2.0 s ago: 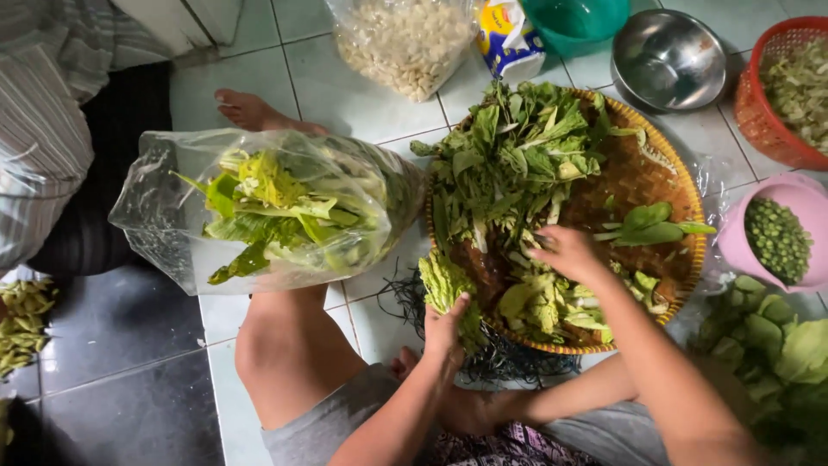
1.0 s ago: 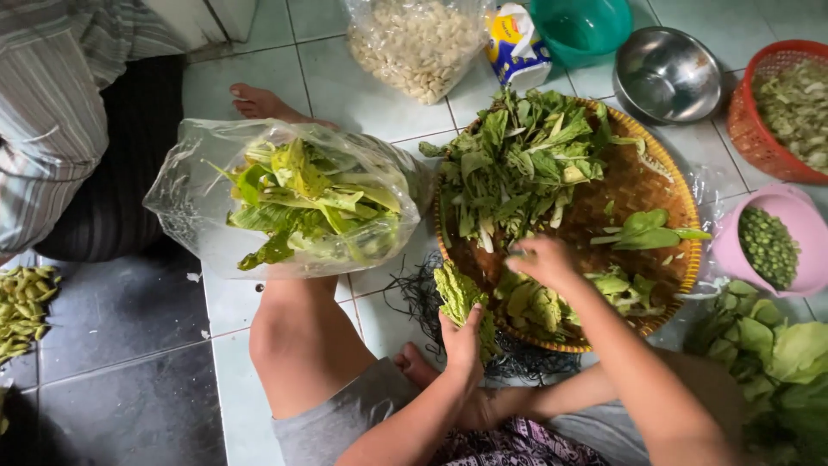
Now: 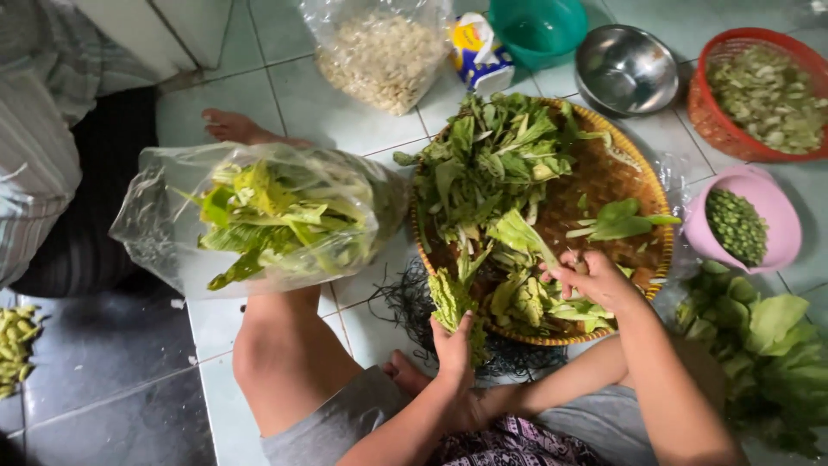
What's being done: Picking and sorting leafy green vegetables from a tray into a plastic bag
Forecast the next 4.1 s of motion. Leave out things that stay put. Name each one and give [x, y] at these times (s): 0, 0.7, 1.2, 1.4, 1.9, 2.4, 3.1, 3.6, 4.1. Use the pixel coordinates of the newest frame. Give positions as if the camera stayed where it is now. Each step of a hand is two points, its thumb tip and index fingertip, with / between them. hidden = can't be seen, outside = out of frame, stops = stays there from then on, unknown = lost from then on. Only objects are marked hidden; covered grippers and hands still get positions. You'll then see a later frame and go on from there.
bunch of pale green cabbage leaves: [454, 308] [451, 307] [453, 307] [453, 309] [449, 308] [449, 303] [437, 309] [450, 315] [440, 313]
crinkled pale cabbage leaf: hidden hidden hidden hidden hidden hidden [521, 257] [535, 284] [536, 297]
left hand: [470, 315]/[444, 307] [465, 317]/[448, 306] [467, 315]/[449, 304] [468, 318]/[452, 307] [463, 314]/[445, 302] [467, 301]/[424, 306] [457, 317]/[431, 311] [464, 320]/[445, 318] [454, 317]/[433, 316]
right hand: [550, 274]/[550, 270] [515, 195]/[485, 146] [547, 252]/[529, 244] [539, 277]/[530, 237] [471, 222]/[462, 196] [543, 314]/[519, 288] [548, 271]/[550, 263] [560, 283]/[545, 261] [563, 290]/[549, 274]

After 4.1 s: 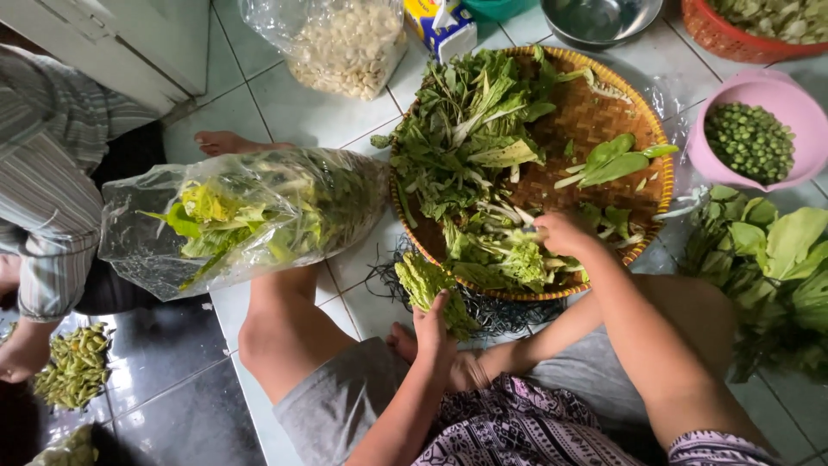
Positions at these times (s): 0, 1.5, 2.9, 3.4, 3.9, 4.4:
crinkled pale cabbage leaf: [523, 256] [514, 227] [492, 258] hidden hidden hidden
left hand: [441, 290]/[427, 292] [438, 284]/[411, 299] [434, 294]/[418, 296] [449, 295]/[436, 283] [453, 290]/[430, 282] [451, 291]/[428, 284]
right hand: [548, 245]/[534, 231] [546, 231]/[542, 218] [512, 264]/[510, 240] [420, 212]/[428, 178] [523, 224]/[528, 212] [538, 241]/[544, 215]

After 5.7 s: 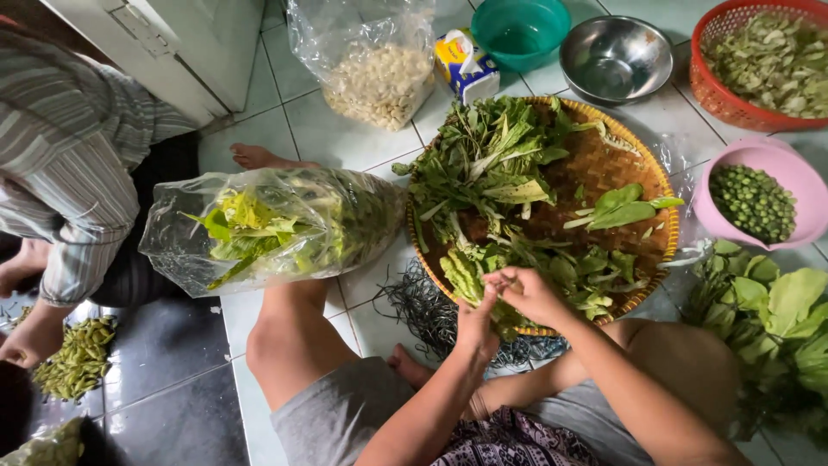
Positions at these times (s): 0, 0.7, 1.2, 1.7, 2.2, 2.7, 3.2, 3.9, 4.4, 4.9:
bunch of pale green cabbage leaves: [474, 285] [398, 267] [381, 287] [431, 290] [392, 302] [362, 302] [380, 301] [418, 286] [394, 304] [392, 311]
left hand: [494, 283]/[481, 282] [407, 275]/[398, 268] [405, 294]/[388, 287] [445, 298]/[448, 291] [402, 308]/[408, 303] [373, 309]/[369, 305] [397, 321]/[387, 312] [440, 297]/[430, 286] [405, 304]/[392, 302] [408, 310]/[395, 309]
right hand: [500, 290]/[491, 281] [518, 294]/[518, 283] [447, 325]/[450, 321] [504, 269]/[503, 269] [496, 314]/[498, 315] [501, 322]/[499, 319] [450, 293]/[454, 277] [483, 313]/[482, 307] [483, 286]/[482, 283] [468, 290]/[470, 291]

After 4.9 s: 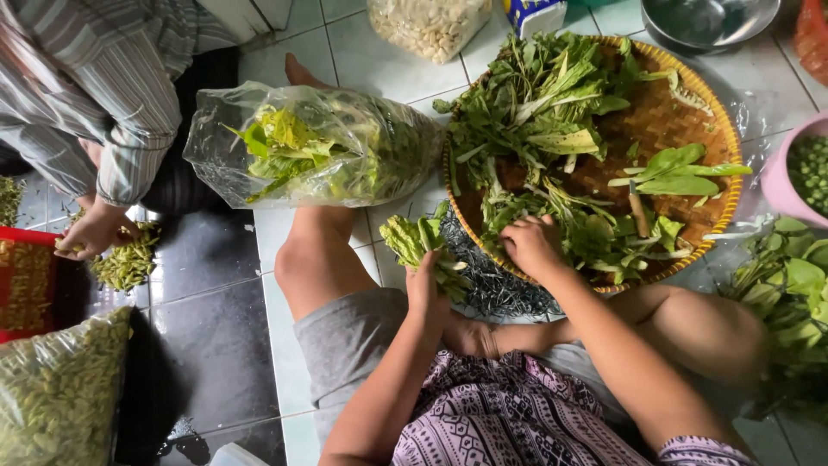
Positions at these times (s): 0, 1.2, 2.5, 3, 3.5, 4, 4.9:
bunch of pale green cabbage leaves: [422, 250] [485, 235] [518, 223] [515, 225] [515, 227] [516, 236] [515, 239]
left hand: [439, 250]/[425, 248] [489, 237]/[501, 234] [534, 257]/[524, 235] [532, 248]/[530, 231] [518, 238]/[512, 235] [521, 243]/[517, 226] [522, 249]/[515, 239]
right hand: [501, 239]/[503, 240] [541, 243]/[537, 241] [542, 226]/[546, 225] [526, 233]/[524, 227] [518, 237]/[524, 222] [520, 247]/[529, 226] [520, 238]/[532, 230]

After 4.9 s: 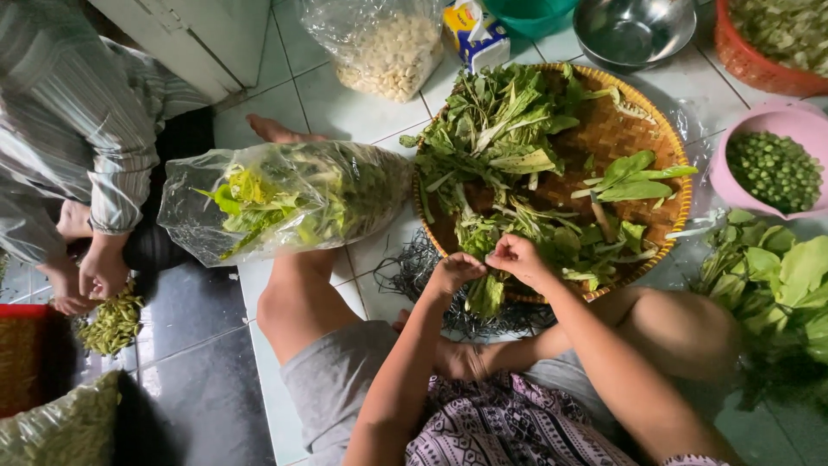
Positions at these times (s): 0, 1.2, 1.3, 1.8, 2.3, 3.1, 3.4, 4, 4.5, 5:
bunch of pale green cabbage leaves: [481, 261] [481, 261] [479, 260] [480, 262] [478, 265] [477, 264] [478, 264] [489, 264] [597, 236] [509, 238]
left hand: [489, 271]/[481, 262] [479, 265]/[474, 264] [479, 265]/[474, 263] [481, 261]/[475, 260] [481, 261]/[475, 261] [480, 259]/[474, 262] [478, 256]/[474, 260] [466, 252]/[462, 256] [493, 261]/[491, 255] [509, 251]/[503, 252]
right hand: [486, 260]/[496, 251] [488, 271]/[487, 268] [490, 269]/[487, 265] [491, 266]/[488, 266] [482, 277]/[483, 267] [485, 281]/[485, 265] [488, 267]/[488, 268] [491, 284]/[515, 297] [605, 260]/[612, 256] [525, 264]/[532, 268]

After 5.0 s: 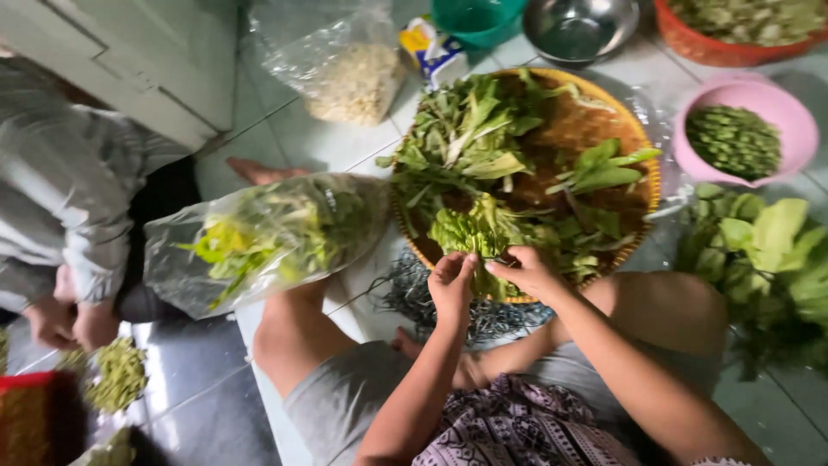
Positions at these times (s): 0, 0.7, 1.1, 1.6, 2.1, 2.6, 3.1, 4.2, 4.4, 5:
bunch of pale green cabbage leaves: [474, 242] [442, 254] stops
left hand: [475, 255]/[469, 257] [448, 262]/[442, 267] [457, 262]/[452, 265] [454, 264]/[452, 264] [463, 264]/[467, 263] [464, 260]/[459, 257] [453, 261]/[448, 257] [450, 269]/[453, 262] [448, 266]/[450, 260] [457, 264]/[454, 261]
right hand: [493, 265]/[501, 268] [461, 264]/[461, 265] [461, 258]/[462, 256] [461, 253]/[463, 256] [466, 250]/[469, 249] [457, 262]/[462, 257] [473, 267]/[473, 267] [464, 256]/[459, 255] [462, 263]/[458, 260] [464, 259]/[467, 257]

